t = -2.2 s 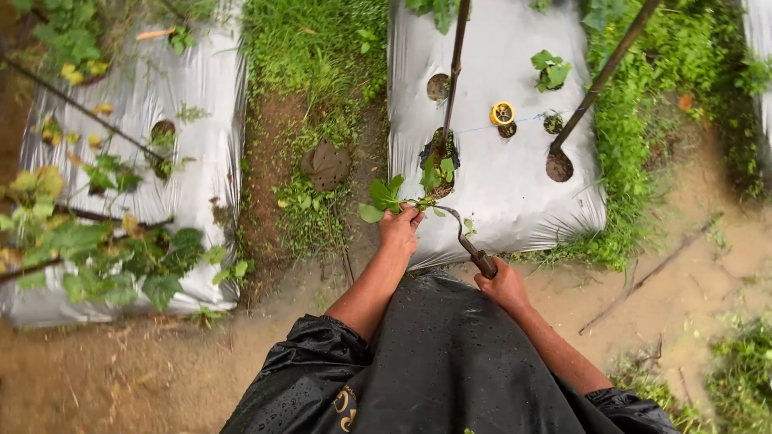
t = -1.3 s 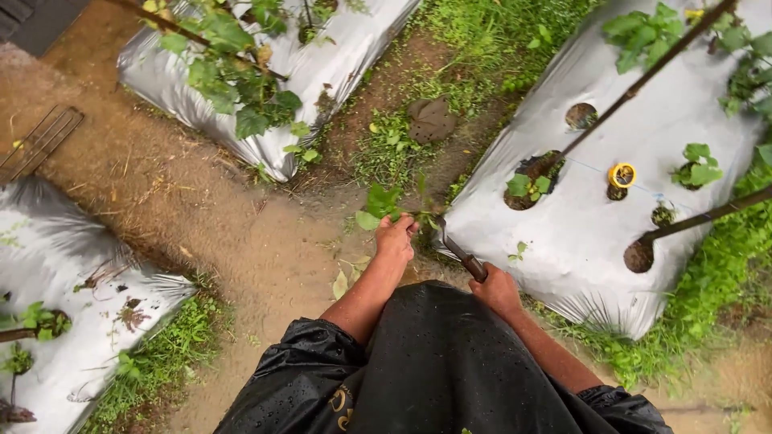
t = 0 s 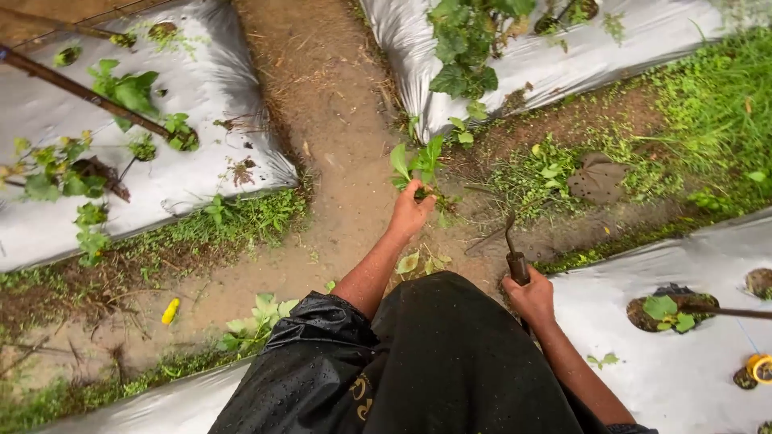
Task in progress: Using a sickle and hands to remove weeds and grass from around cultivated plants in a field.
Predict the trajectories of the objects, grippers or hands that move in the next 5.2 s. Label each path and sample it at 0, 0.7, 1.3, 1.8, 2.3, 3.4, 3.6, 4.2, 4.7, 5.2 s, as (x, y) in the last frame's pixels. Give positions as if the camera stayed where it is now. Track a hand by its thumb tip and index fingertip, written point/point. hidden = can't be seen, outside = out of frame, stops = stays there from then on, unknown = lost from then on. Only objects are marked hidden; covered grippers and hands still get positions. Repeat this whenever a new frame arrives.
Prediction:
sickle with wooden handle: (511, 246) (458, 239) (526, 266) (584, 323) (640, 401) outside outside outside outside outside
small bunch of broad-leaved weeds: (420, 171) (368, 214) (471, 203) (578, 250) (667, 329) (677, 400) (677, 426) outside outside outside
left hand: (432, 194)/(424, 186) (380, 223)/(368, 205) (471, 221)/(467, 208) (578, 268)/(567, 249) (659, 342)/(651, 313) (668, 420)/(672, 398) outside/(672, 425) outside outside outside
right hand: (505, 280)/(510, 278) (473, 273)/(476, 275) (521, 301)/(528, 304) (569, 357)/(575, 362) (613, 431)/outside outside outside outside outside outside

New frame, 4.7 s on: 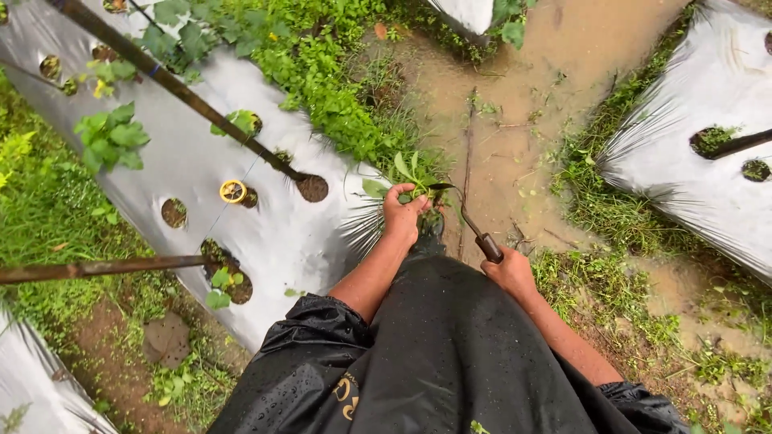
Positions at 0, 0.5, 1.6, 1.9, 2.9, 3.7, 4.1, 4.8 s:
sickle with wooden handle: (474, 228) (501, 132) (588, 0) outside outside outside outside outside
small bunch of broad-leaved weeds: (411, 181) (435, 89) outside outside outside outside outside outside
left hand: (422, 196)/(411, 187) (441, 92)/(433, 90) outside outside outside outside outside outside
right hand: (482, 263)/(490, 261) (510, 165)/(518, 165) (610, 25)/(615, 27) (635, 3)/(644, 4) outside outside outside outside

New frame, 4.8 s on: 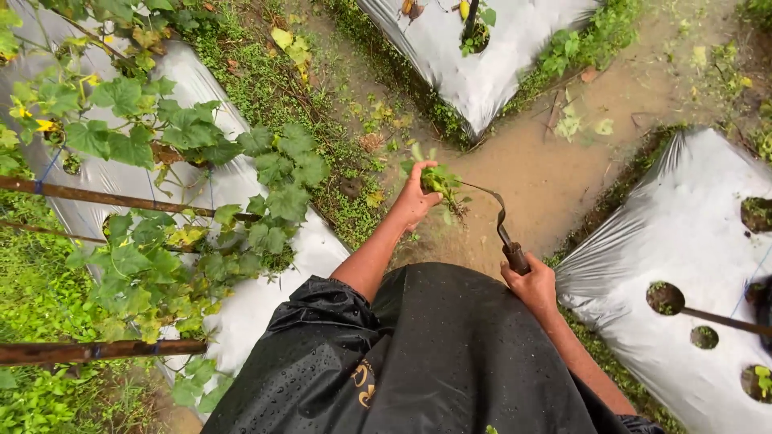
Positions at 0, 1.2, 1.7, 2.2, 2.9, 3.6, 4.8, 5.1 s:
sickle with wooden handle: (504, 234) (652, 117) (723, 39) outside outside outside outside outside
small bunch of broad-leaved weeds: (438, 182) (599, 52) outside outside outside outside outside outside
left hand: (438, 193)/(434, 163) (601, 52)/(597, 38) outside outside outside outside outside outside
right hand: (506, 263)/(518, 271) (654, 137)/(669, 145) (725, 63)/(741, 65) (751, 14)/(765, 14) outside outside outside outside

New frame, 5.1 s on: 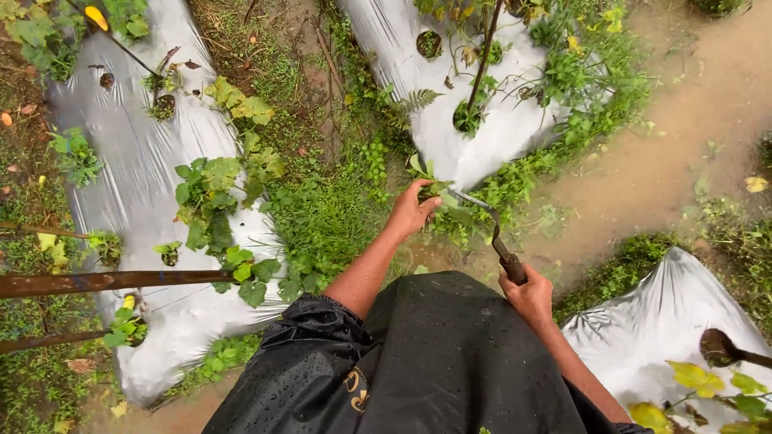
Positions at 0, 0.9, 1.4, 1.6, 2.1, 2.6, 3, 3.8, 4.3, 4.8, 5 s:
sickle with wooden handle: (501, 246) (588, 219) (659, 165) (689, 154) (744, 125) (745, 107) (683, 84) (635, 89) (599, 93) (592, 95) (589, 97)
small bunch of broad-leaved weeds: (437, 193) (548, 165) (550, 129) (567, 118) (593, 106) hidden hidden hidden hidden hidden hidden
tangled clump of grass and vine weeds: (562, 80) (562, 80) (562, 80) (562, 80) (562, 80) (562, 80) (562, 80) (562, 80) (545, 84) (542, 85) (540, 87)
left hand: (436, 198)/(426, 183) (550, 164)/(539, 154) (556, 128)/(548, 119) (574, 120)/(566, 112) (604, 116)/(602, 116) (633, 123)/(636, 114) (597, 88)/(601, 81) (562, 96)/(551, 96) (540, 98)/(542, 85) (544, 93)/(539, 97) (542, 95)/(540, 99)
right hand: (502, 271)/(510, 279) (594, 242)/(601, 250) (646, 193)/(654, 201) (672, 179)/(680, 187) (737, 147)/(746, 156) (740, 125)/(749, 132) (676, 95)/(683, 101) (634, 98)/(639, 104) (596, 99)/(600, 106) (590, 102)/(593, 109) (587, 104)/(592, 111)

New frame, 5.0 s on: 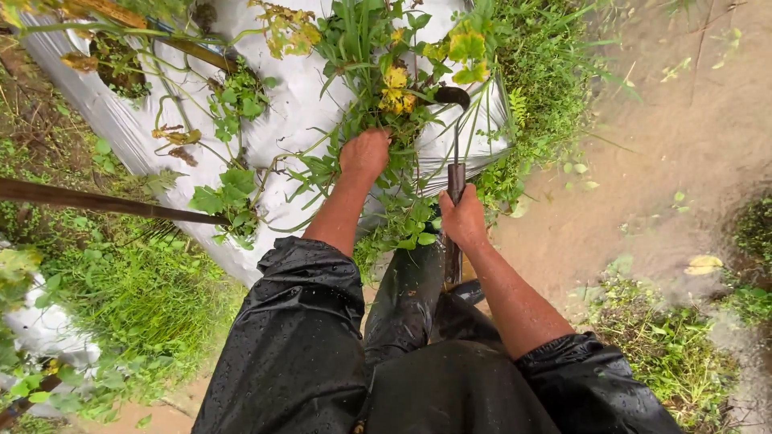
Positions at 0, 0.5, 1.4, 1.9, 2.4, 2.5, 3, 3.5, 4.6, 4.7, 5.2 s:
sickle with wooden handle: (456, 169) (454, 166) (433, 190) (423, 250) (475, 198) (474, 193) (436, 163) (430, 160) (424, 173) (422, 177) (431, 179)
tangled clump of grass and vine weeds: (380, 127) (379, 129) (380, 139) (315, 189) (342, 198) (342, 198) (394, 184) (390, 187) (388, 191) (388, 196) (378, 198)
left hand: (385, 144)/(387, 141) (385, 147)/(388, 149) (389, 173)/(392, 165) (246, 225)/(246, 219) (405, 139)/(415, 123) (399, 130)/(410, 104) (376, 156)/(364, 136) (372, 157)/(372, 142) (379, 156)/(382, 147) (379, 155)/(381, 147) (363, 168)/(364, 163)
right hand: (444, 193)/(454, 200) (442, 195)/(457, 193) (430, 223)/(440, 219) (424, 287)/(439, 279) (463, 229)/(471, 232) (461, 223)/(469, 227) (432, 197)/(443, 194) (431, 190)/(439, 184) (426, 201)/(437, 194) (425, 203)/(436, 195) (431, 211)/(440, 204)

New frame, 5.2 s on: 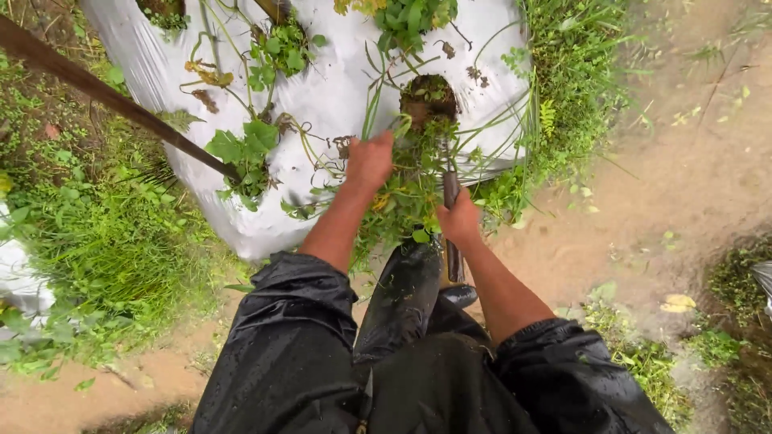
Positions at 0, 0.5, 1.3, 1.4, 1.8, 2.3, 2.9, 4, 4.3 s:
sickle with wooden handle: (450, 175) (503, 227) (533, 309) (519, 308) (525, 317) (545, 299) (559, 301) outside outside
tangled clump of grass and vine weeds: (404, 178) (390, 202) (365, 335) (381, 360) (383, 269) (396, 226) (429, 220) outside outside
left hand: (388, 149)/(390, 145) (374, 162)/(366, 148) (345, 270)/(336, 241) (373, 300)/(365, 271) (389, 263)/(383, 250) (399, 224)/(389, 206) (423, 231)/(419, 223) outside outside
right hand: (445, 206)/(453, 201) (485, 259)/(493, 260) (504, 341)/(515, 338) (495, 341)/(506, 338) (493, 336)/(504, 338) (512, 311)/(522, 316) (531, 315)/(540, 315) outside outside

